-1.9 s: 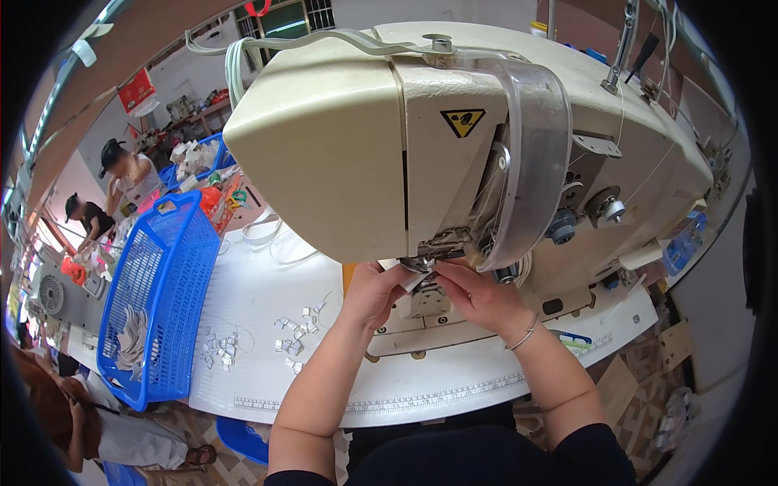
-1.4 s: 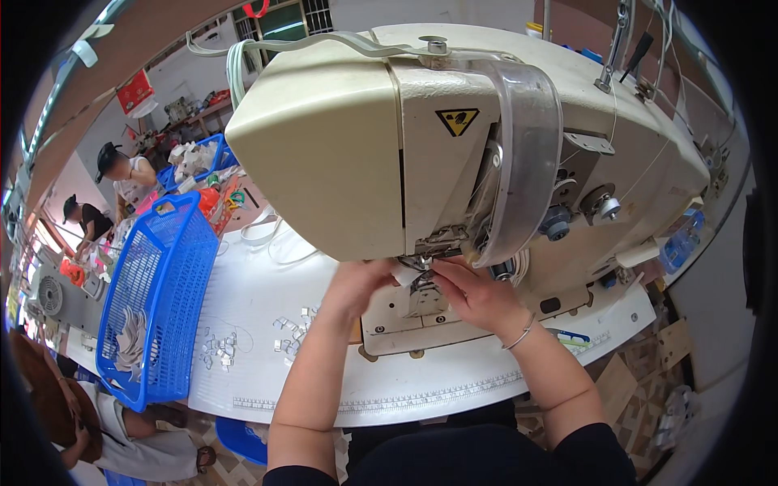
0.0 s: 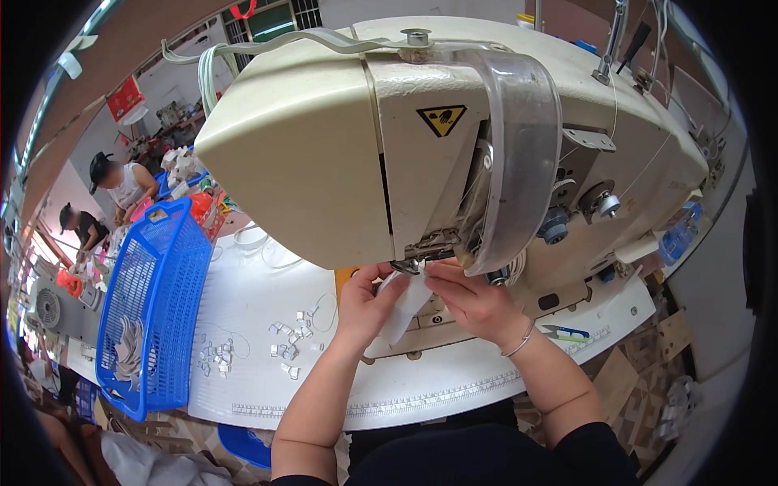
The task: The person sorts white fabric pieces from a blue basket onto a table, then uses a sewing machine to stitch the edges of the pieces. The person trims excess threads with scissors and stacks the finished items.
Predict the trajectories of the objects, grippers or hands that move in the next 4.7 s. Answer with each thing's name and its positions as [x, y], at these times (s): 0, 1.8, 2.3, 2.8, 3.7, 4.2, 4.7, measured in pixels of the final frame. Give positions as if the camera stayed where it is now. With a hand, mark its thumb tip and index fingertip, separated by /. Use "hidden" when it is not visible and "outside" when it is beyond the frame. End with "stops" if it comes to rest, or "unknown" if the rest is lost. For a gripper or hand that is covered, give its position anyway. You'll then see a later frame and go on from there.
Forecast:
white fabric piece with buckle tab: [406, 304] [433, 297] [425, 301] [420, 292] [437, 298] stops
left hand: [403, 275]/[402, 270] [399, 260]/[404, 257] [381, 256]/[383, 253] [380, 255]/[377, 250] [398, 261]/[397, 257] stops
right hand: [444, 291]/[433, 282] [424, 318]/[436, 279] [480, 310]/[490, 284] [683, 218]/[678, 210] [460, 287]/[442, 270] stops

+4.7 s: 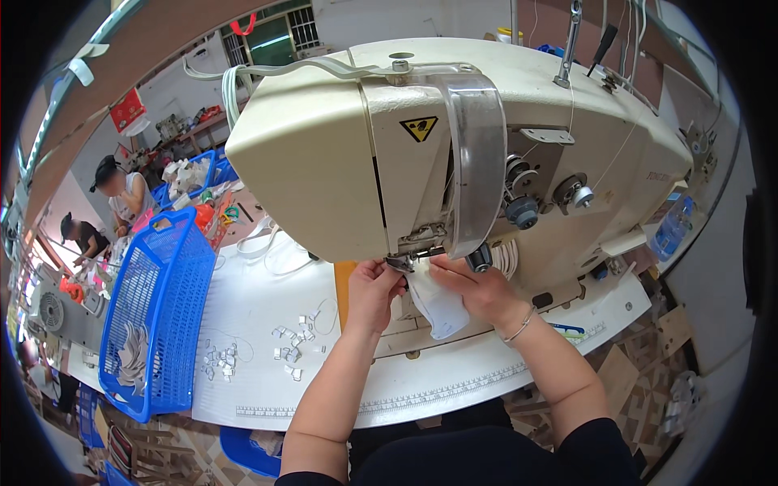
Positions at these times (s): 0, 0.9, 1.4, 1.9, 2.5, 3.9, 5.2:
white fabric piece with buckle tab: [438, 301] [380, 357] [439, 366] [420, 358] [421, 367] [387, 342] [398, 340]
white curved fabric piece: [515, 327] [515, 327] [564, 302] [583, 309] [574, 316] stops
blue and green thread snips: [568, 330] [568, 330] [573, 323] [548, 337] [435, 356] [463, 366] [471, 360]
left hand: [398, 263]/[396, 259] [351, 348]/[350, 330] [415, 352]/[410, 334] [398, 354]/[392, 337] [398, 359]/[393, 340] [420, 392]/[428, 385] [425, 391]/[434, 384]
right hand: [456, 283]/[433, 271] [447, 373]/[435, 368] [578, 328]/[578, 319] [550, 346]/[556, 338] [446, 362]/[446, 337] [473, 376]/[479, 355] [474, 371]/[483, 354]

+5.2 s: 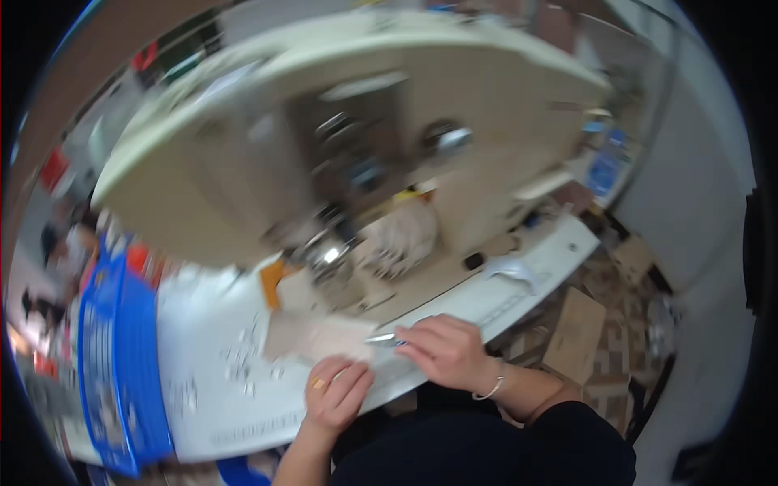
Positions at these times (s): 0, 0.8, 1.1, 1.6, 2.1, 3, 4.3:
white fabric piece with buckle tab: [319, 337] [302, 341] [296, 340] [290, 336] [285, 334] [205, 333] [190, 340]
white curved fabric piece: [512, 270] [512, 270] [512, 270] [512, 270] [512, 270] [512, 270] [366, 351]
blue and green thread snips: [389, 340] [566, 159] [564, 159] [564, 161] [562, 164] hidden [384, 331]
left hand: [361, 380]/[366, 372] [307, 353]/[300, 351] [300, 356]/[293, 353] [290, 355]/[285, 351] [284, 352]/[271, 344] [178, 334]/[166, 325] [338, 362]/[336, 344]
right hand: [403, 350]/[404, 331] [563, 163]/[579, 137] [559, 161]/[574, 137] [556, 159]/[574, 135] [556, 155]/[570, 135] [574, 207]/[575, 193] [374, 357]/[367, 346]

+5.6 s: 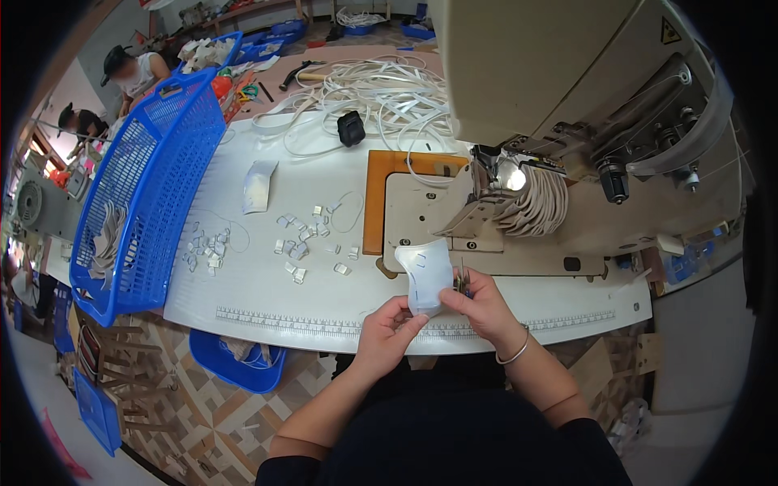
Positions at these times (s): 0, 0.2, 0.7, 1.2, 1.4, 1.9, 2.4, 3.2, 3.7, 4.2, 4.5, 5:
white curved fabric piece: [427, 276] [442, 282] [448, 289] [464, 290] [469, 294] [471, 261] [452, 297] [436, 296] [436, 291] stops
blue and green thread snips: [462, 283] [471, 277] [475, 281] [484, 281] [486, 281] [481, 275] [476, 269] [473, 277] [469, 273] [466, 273] [465, 274] [458, 263]
small buckle with white tab: [342, 269] [342, 269] [342, 269] [342, 269] [342, 269] [342, 269] [342, 269] [354, 272] [417, 282] [416, 282] [413, 283] [420, 284]
left hand: [424, 319]/[425, 301] [415, 319]/[413, 300] [407, 340]/[408, 332] outside outside [440, 413]/[451, 393] [328, 289]/[326, 280] [353, 274]/[356, 271] [405, 289]/[403, 279] [413, 285]/[406, 274] [413, 285]/[403, 266] [418, 286]/[405, 256]
right hand: [443, 294]/[436, 285] [454, 289]/[446, 280] [458, 280]/[454, 279] [466, 280]/[463, 280] [465, 283]/[464, 281] [470, 281]/[462, 273] [458, 285]/[448, 274] [455, 282]/[445, 276] [451, 291]/[434, 276] [447, 290]/[431, 276] [446, 292]/[430, 277] [431, 286]/[426, 275]

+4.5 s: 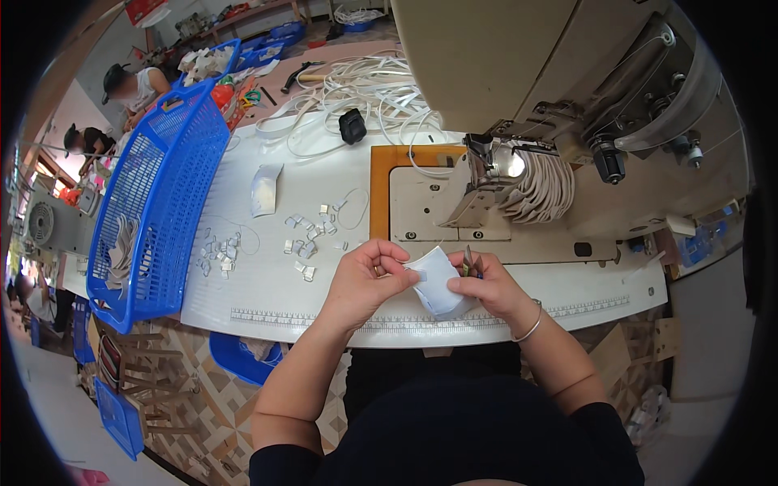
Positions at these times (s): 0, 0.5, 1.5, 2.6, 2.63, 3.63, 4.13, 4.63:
white curved fabric piece: [438, 282] [442, 280] [458, 263] [493, 214] stops
blue and green thread snips: [468, 264] [461, 253] [512, 263] [516, 197] [516, 194] stops
small buckle with white tab: [416, 276] [423, 276] [438, 242] hidden hidden hidden hidden hidden
left hand: [416, 278]/[405, 259] [421, 278]/[407, 249] [440, 241]/[436, 238] [467, 171]/[463, 171] [467, 171]/[464, 171] [468, 169]/[469, 169] stops
right hand: [449, 283]/[434, 268] [434, 277]/[430, 267] [485, 278]/[476, 254] [497, 226]/[485, 185] [497, 226]/[485, 185] [492, 228]/[486, 187] [490, 225]/[485, 190] [493, 222]/[489, 184]

